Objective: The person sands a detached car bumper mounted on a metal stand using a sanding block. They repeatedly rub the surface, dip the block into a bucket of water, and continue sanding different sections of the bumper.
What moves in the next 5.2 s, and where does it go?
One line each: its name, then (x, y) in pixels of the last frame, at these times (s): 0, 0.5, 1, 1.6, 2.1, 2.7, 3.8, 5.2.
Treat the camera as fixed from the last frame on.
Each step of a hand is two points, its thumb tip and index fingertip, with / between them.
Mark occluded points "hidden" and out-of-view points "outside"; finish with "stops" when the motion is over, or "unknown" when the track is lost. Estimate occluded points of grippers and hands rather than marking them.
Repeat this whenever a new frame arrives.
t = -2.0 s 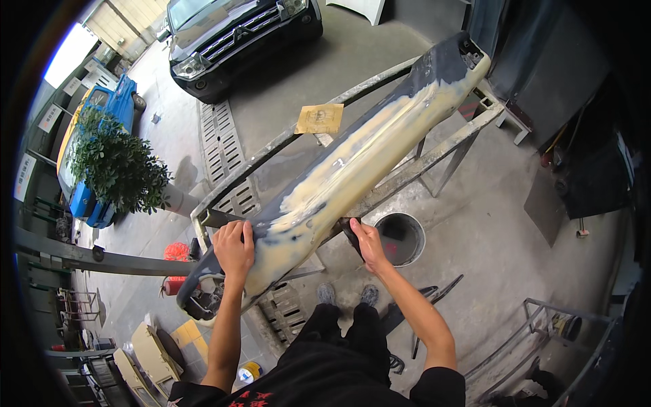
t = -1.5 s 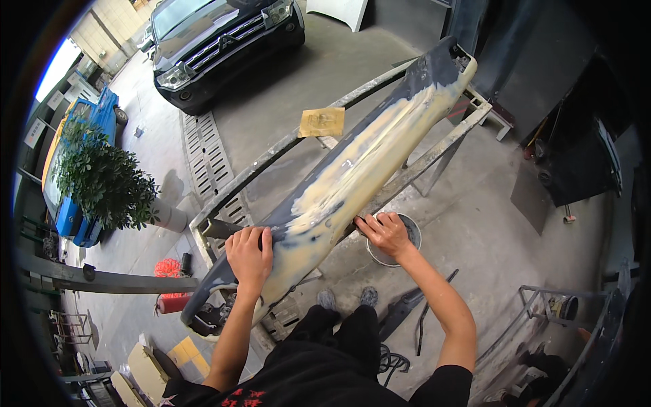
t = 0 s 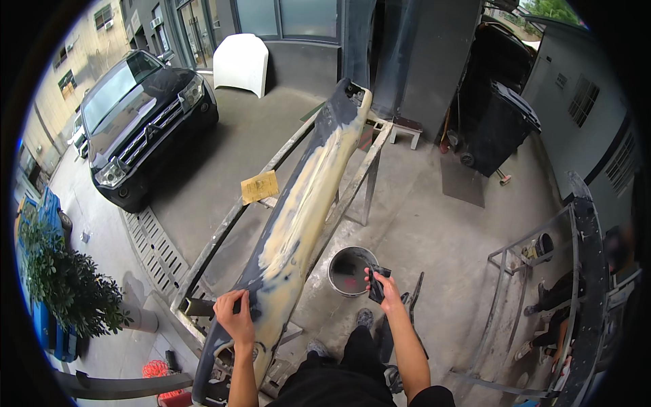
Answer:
dark folded sandpaper pad: (377, 284) (365, 196) (343, 178) (344, 178) (339, 174) (339, 178) (346, 170) (324, 180)
left hand: (245, 294)/(241, 294) (275, 246)/(271, 242) (278, 226)/(272, 227) (285, 221)/(282, 225) (276, 222)/(273, 228) (294, 199)/(288, 207) (302, 204)/(299, 207) (291, 220)/(282, 211)
right hand: (375, 272)/(368, 269) (361, 195)/(359, 195) (344, 183)/(341, 173) (347, 181)/(342, 173) (341, 178)/(344, 178) (340, 180)/(339, 180) (347, 174)/(347, 167) (327, 176)/(330, 174)

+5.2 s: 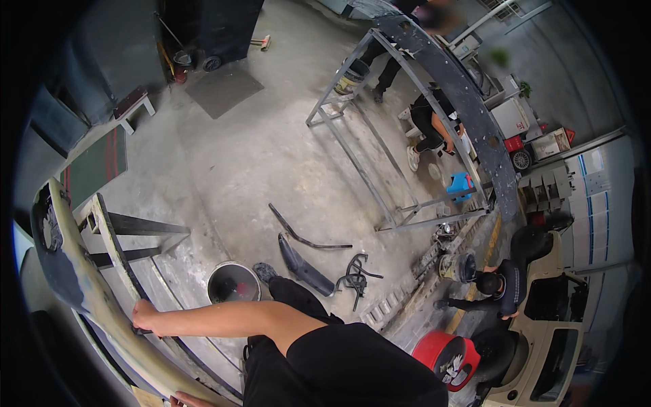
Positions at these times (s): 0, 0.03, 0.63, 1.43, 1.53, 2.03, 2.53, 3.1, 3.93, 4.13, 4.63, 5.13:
dark folded sandpaper pad: (140, 329) (140, 330) (146, 328) (147, 328) (148, 321) (153, 310) (142, 325) (143, 325) (145, 316) (155, 313) (217, 260) (266, 236)
left hand: (189, 391)/(178, 394) (190, 392)/(179, 395) (179, 391)/(176, 396) (183, 395)/(179, 400) (183, 391)/(178, 396) (189, 392)/(185, 398) (189, 391)/(184, 396) (187, 391)/(183, 396) (185, 389)/(182, 395) (185, 389)/(183, 396) (150, 348)/(118, 350) (140, 331)/(102, 325)
right hand: (136, 322)/(134, 316) (137, 321)/(135, 315) (139, 324)/(138, 320) (141, 332)/(139, 322) (141, 323)/(142, 319) (142, 313)/(139, 301) (151, 327)/(146, 327) (149, 322)/(145, 324) (147, 321)/(142, 320) (144, 317)/(143, 317) (202, 243)/(194, 252) (254, 229)/(250, 229)

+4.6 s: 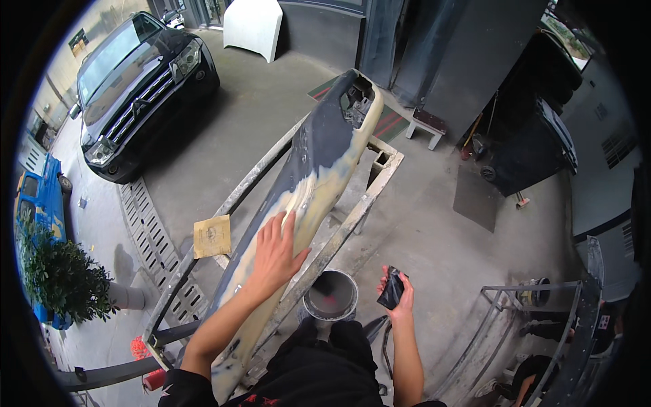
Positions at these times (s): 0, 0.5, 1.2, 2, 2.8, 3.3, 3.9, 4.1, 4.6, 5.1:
dark folded sandpaper pad: (392, 289) (413, 317) (419, 352) (423, 328) (377, 281) (373, 284) (419, 221) (385, 176) (363, 170) (361, 181)
left hand: (305, 249)/(292, 213) (307, 230)/(304, 187) (310, 231)/(305, 187) (312, 230)/(302, 186) (286, 172)/(255, 141) (226, 160)/(191, 141) (330, 179)/(305, 148) stops
right hand: (403, 272)/(389, 266) (416, 306)/(413, 302) (424, 345)/(421, 339) (427, 315)/(426, 317) (378, 284)/(379, 283) (374, 286)/(375, 288) (412, 232)/(415, 218) (384, 190)/(387, 172) (351, 182)/(358, 167) (353, 186)/(357, 173)

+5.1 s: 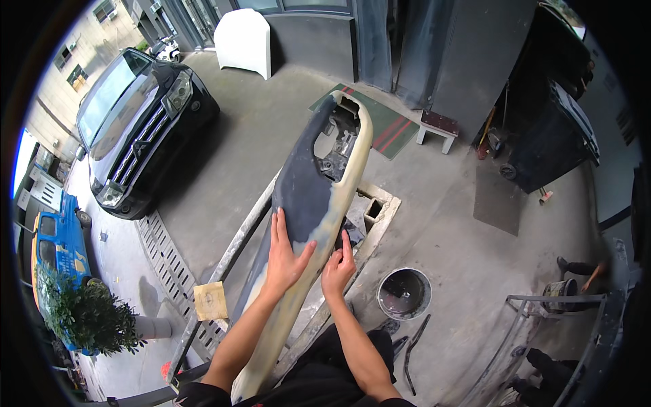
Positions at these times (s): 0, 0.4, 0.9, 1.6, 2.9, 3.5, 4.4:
dark folded sandpaper pad: (349, 238) (354, 223) (352, 228) (350, 226) (350, 228) (349, 228) (350, 223)

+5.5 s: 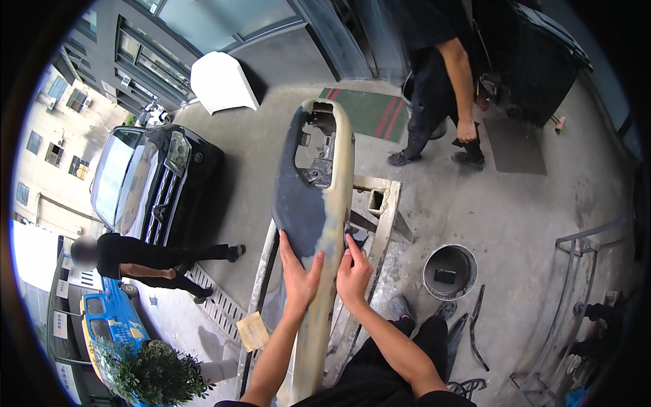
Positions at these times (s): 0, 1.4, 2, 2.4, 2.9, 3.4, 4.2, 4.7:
right hand: (349, 248)/(349, 231) (354, 245)/(352, 230) (361, 252)/(366, 230) (350, 250)/(347, 230) (350, 250)/(349, 226) (348, 247)/(347, 228) (355, 237)/(352, 227) (357, 237)/(354, 224)

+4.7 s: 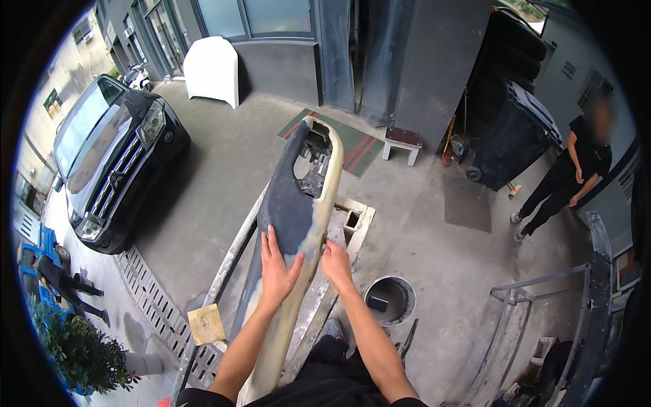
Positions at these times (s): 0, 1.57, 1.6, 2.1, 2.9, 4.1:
right hand: (326, 248)/(323, 237) (324, 252)/(321, 242) (324, 252)/(321, 242) (323, 256)/(320, 244) (324, 253)/(327, 239) (336, 244)/(348, 228)

